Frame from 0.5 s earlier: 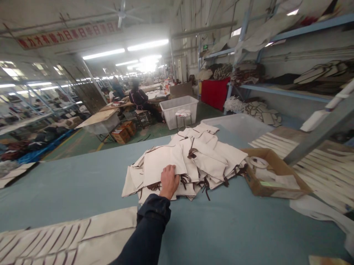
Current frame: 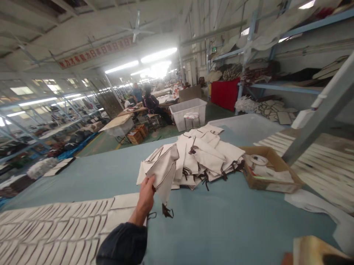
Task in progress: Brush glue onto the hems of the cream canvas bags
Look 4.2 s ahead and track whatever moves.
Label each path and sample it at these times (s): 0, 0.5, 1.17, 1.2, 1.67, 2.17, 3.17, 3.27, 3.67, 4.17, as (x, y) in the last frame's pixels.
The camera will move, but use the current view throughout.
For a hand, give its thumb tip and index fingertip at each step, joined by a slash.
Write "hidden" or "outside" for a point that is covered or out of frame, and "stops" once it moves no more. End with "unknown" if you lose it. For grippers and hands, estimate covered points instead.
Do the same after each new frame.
cream canvas bag: (164, 171) outside outside outside outside outside outside outside outside outside
left hand: (154, 176)/(158, 175) outside (198, 251)/(189, 244) (198, 249)/(190, 243) (196, 244)/(190, 241) outside outside outside outside outside

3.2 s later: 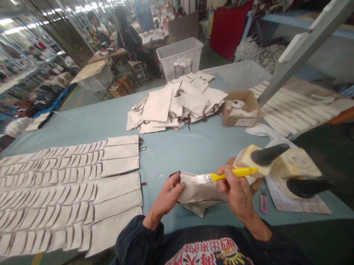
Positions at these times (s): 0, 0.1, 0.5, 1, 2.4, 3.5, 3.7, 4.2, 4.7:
yellow-handled glue brush: (224, 175) (226, 177) (213, 184) (210, 185) (228, 218) (224, 202) (221, 192) (222, 177) (213, 180)
cream canvas bag: (200, 193) (200, 194) (198, 205) (197, 206) (197, 187) (197, 187) (196, 186) (193, 182) (193, 196)
left hand: (187, 184)/(192, 179) (187, 186)/(192, 181) (188, 196)/(196, 189) (187, 197)/(194, 192) (187, 204)/(194, 212) (189, 199)/(194, 208) (189, 198)/(194, 206) (182, 178)/(186, 179) (183, 187)/(189, 184)
right hand: (226, 167)/(218, 175) (226, 170)/(218, 178) (205, 180)/(199, 184) (204, 184)/(197, 187) (216, 213)/(209, 223) (214, 197)/(209, 204) (216, 182)/(210, 191) (223, 168)/(215, 176) (205, 174)/(199, 179)

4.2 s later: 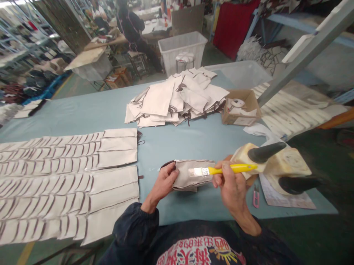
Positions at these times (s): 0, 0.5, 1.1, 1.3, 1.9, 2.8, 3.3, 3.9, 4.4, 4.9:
yellow-handled glue brush: (221, 170) (212, 173) (215, 171) (216, 173) (210, 169) (212, 189) (212, 197) (209, 194) (220, 187) (209, 184)
cream canvas bag: (192, 175) (191, 189) (185, 178) (185, 178) (188, 176) (191, 179) (192, 180) (194, 178) (192, 182) (197, 195)
left hand: (181, 171)/(184, 172) (183, 179)/(188, 177) (167, 157)/(174, 164) (169, 165)/(171, 168) (175, 170)/(176, 166) (183, 189)/(189, 194) (184, 190)/(191, 196) (186, 191)/(196, 191) (188, 188)/(191, 185) (194, 190)/(196, 186)
right hand: (223, 162)/(214, 169) (206, 167)/(199, 172) (213, 166)/(207, 171) (216, 168)/(209, 173) (210, 164)/(203, 170) (206, 185)/(200, 190) (206, 191)/(199, 195) (205, 187)/(199, 192) (217, 179)/(212, 189) (206, 180)/(200, 184)

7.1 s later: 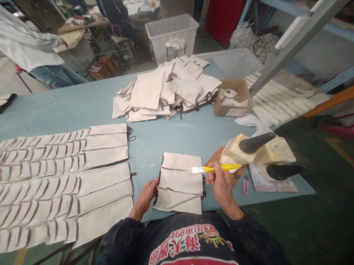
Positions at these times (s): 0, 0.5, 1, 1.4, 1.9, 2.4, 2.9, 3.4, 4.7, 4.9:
yellow-handled glue brush: (216, 169) (220, 169) (223, 169) (226, 171) (214, 172) (220, 177) (227, 181) (231, 181) (298, 183) (264, 182)
left hand: (162, 178)/(163, 185) (168, 191)/(169, 190) unknown
right hand: (215, 162)/(209, 169) (223, 162)/(223, 169) (224, 163)/(226, 170) (229, 165)/(231, 173) (218, 168)/(217, 171) (221, 175)/(223, 177) (234, 176)/(231, 178) (235, 173)/(233, 177) (298, 179)/(304, 183) (268, 175)/(269, 180)

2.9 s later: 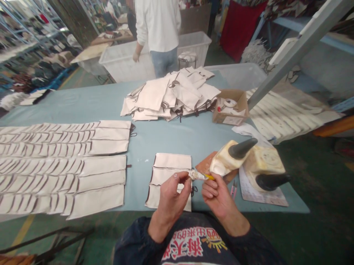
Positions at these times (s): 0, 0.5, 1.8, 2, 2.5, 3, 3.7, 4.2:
yellow-handled glue brush: (205, 176) (209, 177) (259, 180) (234, 179) (226, 188) (230, 195) (236, 194) (333, 240)
left hand: (187, 179)/(190, 177) (191, 183)/(196, 182) (168, 175)/(167, 183) (175, 176)/(176, 190) (212, 196)/(206, 201) (209, 197)/(209, 203) (212, 205)/(208, 208) (184, 188)/(182, 192)
right hand: (210, 172)/(209, 175) (212, 169)/(212, 174) (258, 175)/(266, 181) (237, 172)/(240, 178) (230, 182)/(232, 186) (235, 183)/(234, 191) (244, 183)/(238, 191) (291, 216)/(297, 234)

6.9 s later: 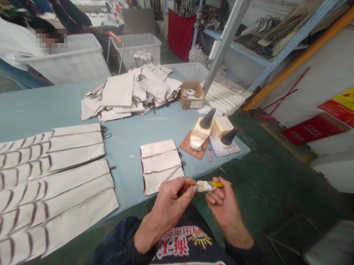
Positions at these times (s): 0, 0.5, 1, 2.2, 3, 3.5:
yellow-handled glue brush: (212, 185) (218, 200) (326, 245) (261, 193) (305, 220) (294, 223)
left hand: (195, 186)/(197, 191) (192, 202)/(197, 206) (195, 193)/(193, 194) (245, 199)/(245, 203) (213, 194)/(210, 195) (229, 191)/(222, 211)
right hand: (218, 176)/(215, 182) (225, 190)/(221, 195) (300, 224)/(308, 237) (267, 180)/(260, 188) (289, 208)/(292, 216) (282, 219)/(277, 221)

